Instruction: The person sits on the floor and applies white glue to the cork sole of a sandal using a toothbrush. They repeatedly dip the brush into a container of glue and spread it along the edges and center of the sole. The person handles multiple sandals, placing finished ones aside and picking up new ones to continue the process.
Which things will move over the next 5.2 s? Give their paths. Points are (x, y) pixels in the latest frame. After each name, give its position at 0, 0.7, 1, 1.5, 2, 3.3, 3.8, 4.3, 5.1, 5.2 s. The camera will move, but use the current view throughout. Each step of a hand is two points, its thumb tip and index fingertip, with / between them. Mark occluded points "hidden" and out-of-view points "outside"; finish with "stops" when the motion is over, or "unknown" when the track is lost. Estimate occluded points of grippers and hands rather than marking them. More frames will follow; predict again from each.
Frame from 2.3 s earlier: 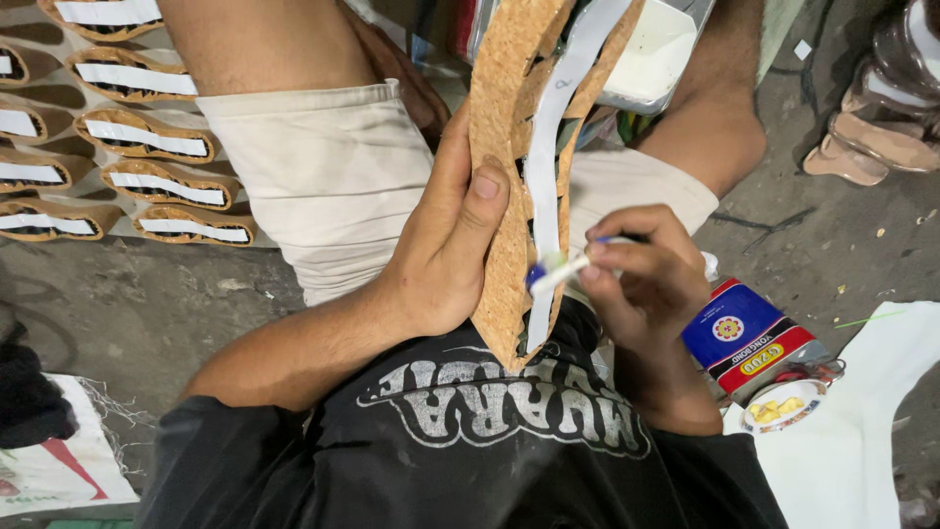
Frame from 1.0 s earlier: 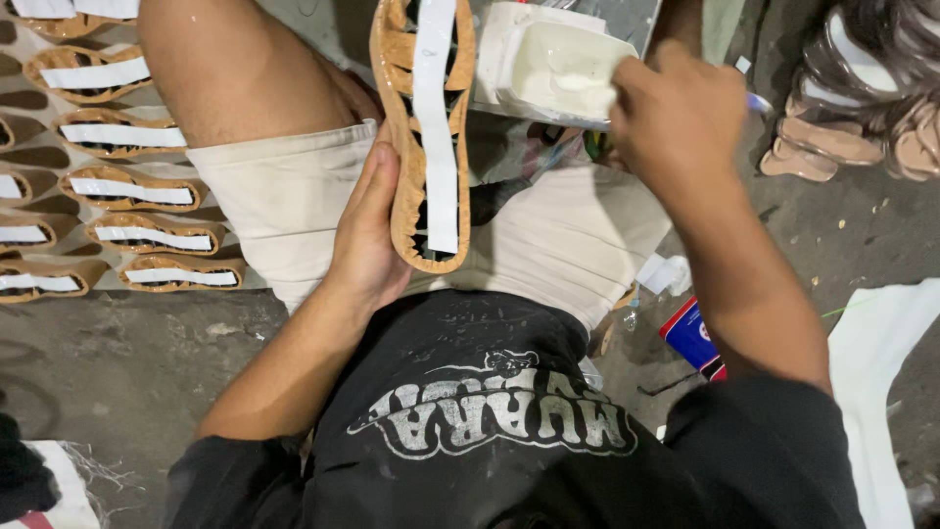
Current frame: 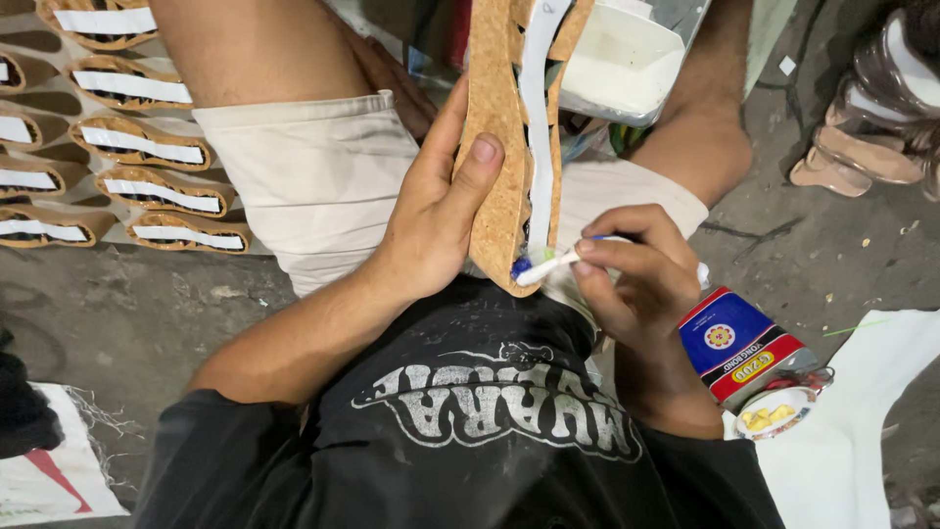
white and blue toothbrush: (566, 260) (576, 233) (565, 252) (565, 245) (621, 250) (563, 183) (595, 163) (584, 172) (593, 221) (600, 178)
cork wedge sole with white strip: (523, 125) (519, 136) (516, 132) (512, 133) (507, 130) (506, 174) (510, 186) (511, 196) (522, 224) (524, 229)
left hand: (492, 146)/(489, 69) (489, 146)/(492, 80) (486, 144)/(491, 80) (485, 144)/(488, 83) (470, 154)/(480, 90) (473, 241)/(484, 118) (476, 247)/(491, 126) (476, 251)/(486, 131) (466, 248)/(500, 139) (464, 254)/(497, 142)
right hand: (582, 247)/(593, 233) (588, 227)/(602, 217) (581, 236)/(591, 226) (576, 229)/(589, 218) (638, 218)/(642, 200) (587, 202)/(601, 182) (611, 180)/(629, 166) (605, 182)/(621, 165) (621, 197)/(636, 173) (625, 180)/(643, 159)

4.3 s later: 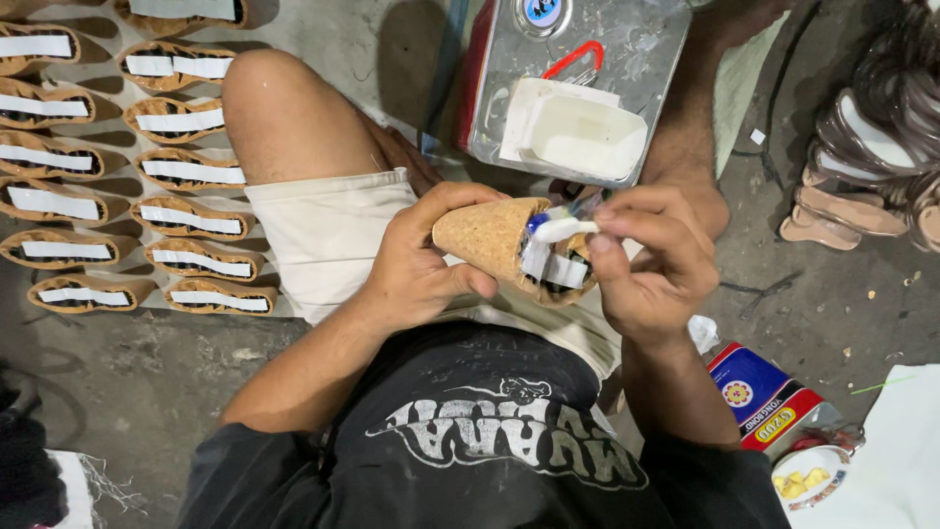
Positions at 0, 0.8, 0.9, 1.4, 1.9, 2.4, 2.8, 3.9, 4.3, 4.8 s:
white and blue toothbrush: (576, 228) (584, 266) (587, 232) (626, 141) (655, 215) (616, 179) (591, 218) (547, 303) (546, 295) (561, 280)
cork wedge sole with white strip: (517, 247) (526, 269) (527, 273) (456, 238) (486, 242) (529, 273) (525, 264) (526, 229) (523, 229) (531, 236)
left hand: (488, 290)/(496, 197) (481, 286)/(507, 204) (479, 289)/(505, 206) (427, 171)/(479, 193) (456, 201)/(493, 182) (506, 237)/(519, 180) (499, 233)/(508, 173) (491, 222)/(476, 159) (489, 219)/(468, 158) (497, 226)/(483, 159)
right hand: (593, 236)/(605, 222) (606, 247)/(616, 228) (608, 233)/(619, 216) (640, 159)/(640, 144) (669, 221)/(676, 212) (628, 208)/(639, 194) (610, 227)/(619, 217) (568, 290)/(572, 283) (563, 288)/(571, 280) (586, 272)/(589, 264)

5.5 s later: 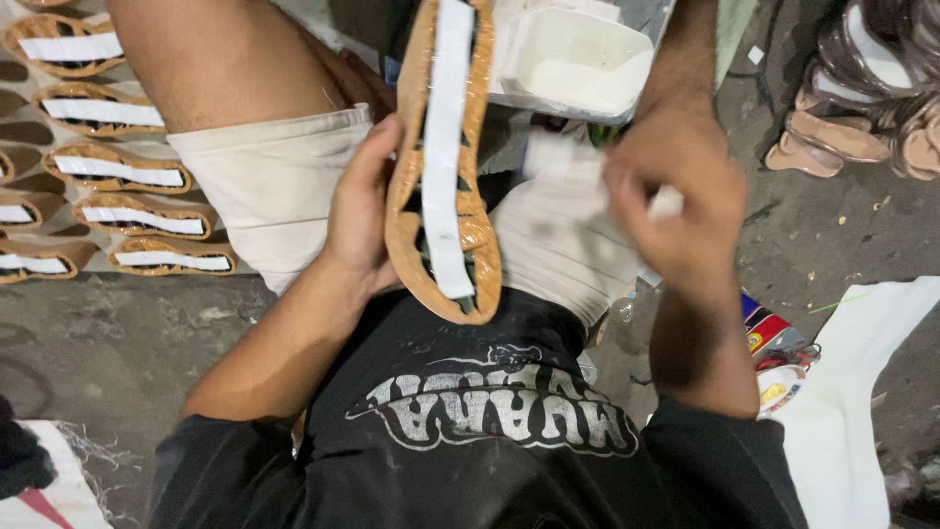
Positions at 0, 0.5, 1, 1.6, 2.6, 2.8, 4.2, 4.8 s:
white and blue toothbrush: (658, 203) (823, 159) (519, 229) (527, 230) (504, 265) (531, 294) (580, 264) (519, 302)
cork wedge sole with white strip: (444, 154) (453, 123) (530, 127) (534, 142) (498, 155) (486, 164) (433, 132) (432, 134)
left hand: (394, 116)/(446, 114) (378, 130)/(443, 97) (450, 162)/(471, 73) (453, 178)/(479, 89) (418, 155)/(449, 75) (407, 141)/(444, 71) (363, 112)/(397, 47) (382, 93)/(413, 42)
right hand: (606, 170)/(609, 167) (653, 134)/(665, 127) (548, 233)/(552, 218) (549, 232)/(553, 221) (538, 259)/(543, 246) (541, 277)/(539, 264) (563, 277)/(575, 247) (487, 281)/(444, 270)

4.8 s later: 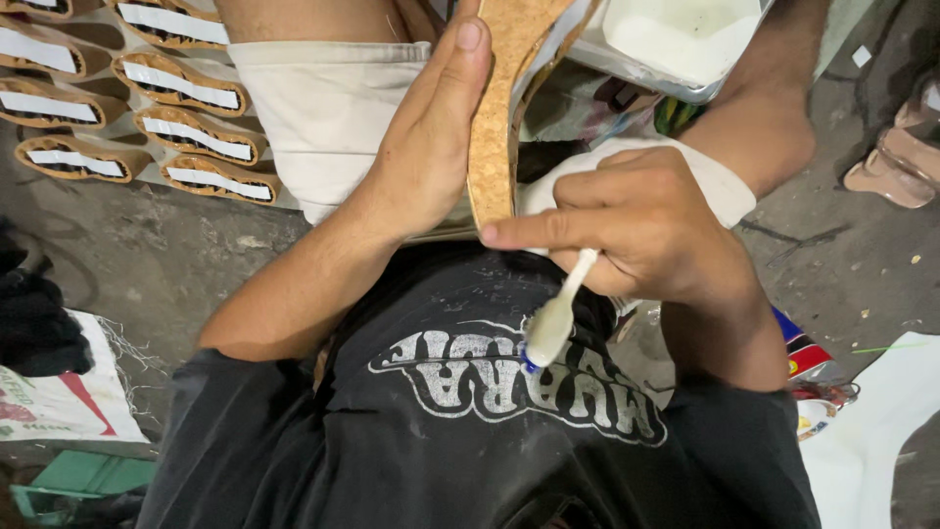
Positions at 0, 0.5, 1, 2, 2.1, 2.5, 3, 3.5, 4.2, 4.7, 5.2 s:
white and blue toothbrush: (573, 282) (543, 110) (548, 128) (659, 165) (639, 187) (585, 183) (689, 218) (889, 146) (845, 197) (818, 202) (812, 54)
cork wedge sole with white strip: (507, 88) (416, 24) outside outside outside (628, 10) (627, 20) outside outside outside outside
left hand: (467, 30)/outside outside (315, 2)/outside (435, 65)/outside (445, 78)/outside (488, 125)/outside (460, 32)/outside outside outside outside outside
right hand: (539, 255)/(499, 235) (538, 142)/(535, 111) (540, 159)/(548, 158) (656, 191)/(669, 171) (643, 200)/(656, 182) (598, 190)/(615, 178) (708, 228)/(729, 211) (854, 181)/(865, 182) (816, 211)/(831, 209) (790, 196)/(783, 193) (807, 72)/(796, 83)

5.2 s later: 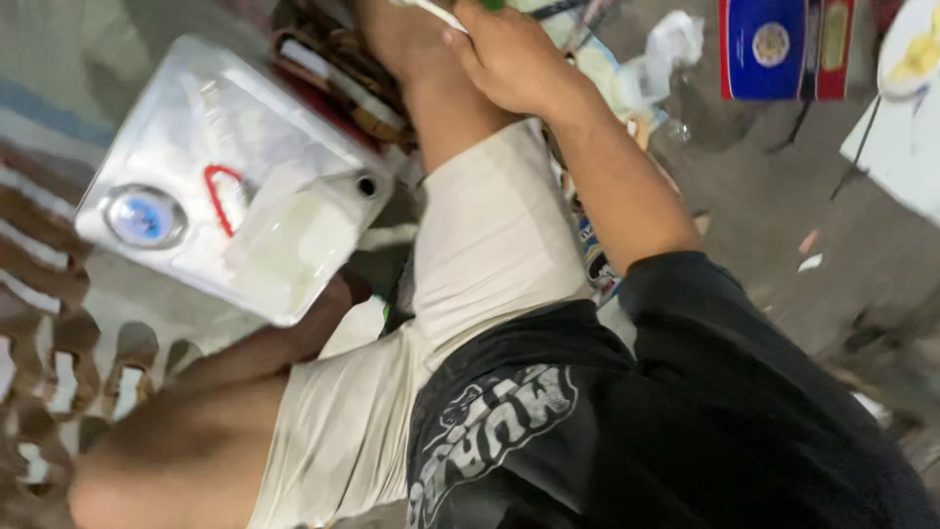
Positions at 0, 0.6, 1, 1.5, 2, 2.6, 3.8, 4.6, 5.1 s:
white and blue toothbrush: (438, 12) (623, 38) (584, 12) outside outside (882, 1) (311, 296) (357, 388) (337, 403)
cork wedge sole with white strip: hidden (577, 58) (551, 33) (579, 70) (601, 55) (640, 29) (353, 437) (381, 487) (380, 501)
left hand: (283, 293)/(242, 306) (354, 276)/(319, 275) (352, 288)/(324, 285) (335, 293)/(317, 289) (226, 367)/(213, 364) (154, 499)/(124, 507) (313, 457)/(355, 411) (326, 518)/(339, 430) outside/(339, 442)
right hand: (452, 25)/(464, 21) (566, 42)/(612, 33) (543, 58)/(580, 27) outside outside (761, 0)/outside (327, 284)/(319, 282) (386, 390)/(377, 378) (364, 401)/(350, 406)

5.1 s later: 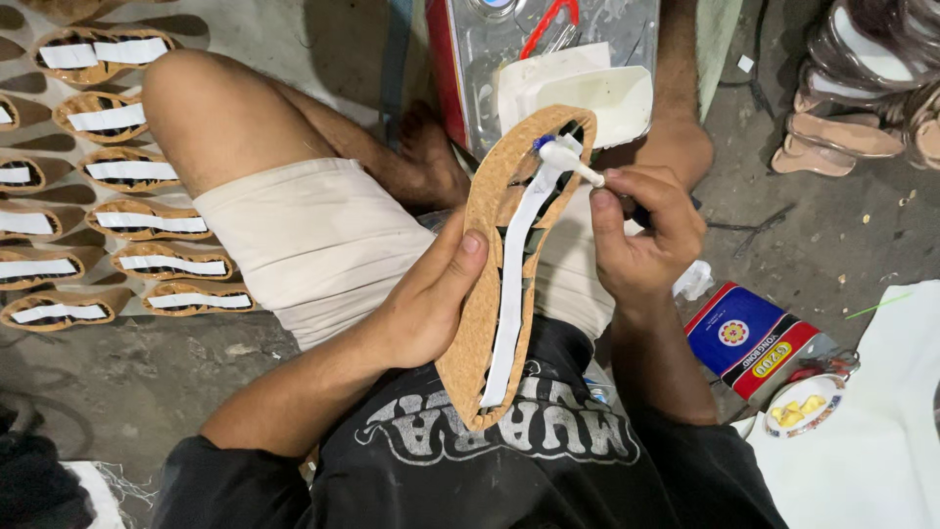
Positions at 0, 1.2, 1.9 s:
white and blue toothbrush: (585, 170) (545, 307) (639, 186)
cork wedge sole with white strip: (511, 264) (467, 200) (444, 172)
left hand: (475, 236)/(506, 200) (421, 188)/(456, 164) (407, 182)/(444, 151)
right hand: (594, 193)/(607, 181) (598, 282)/(598, 271) (662, 195)/(670, 185)

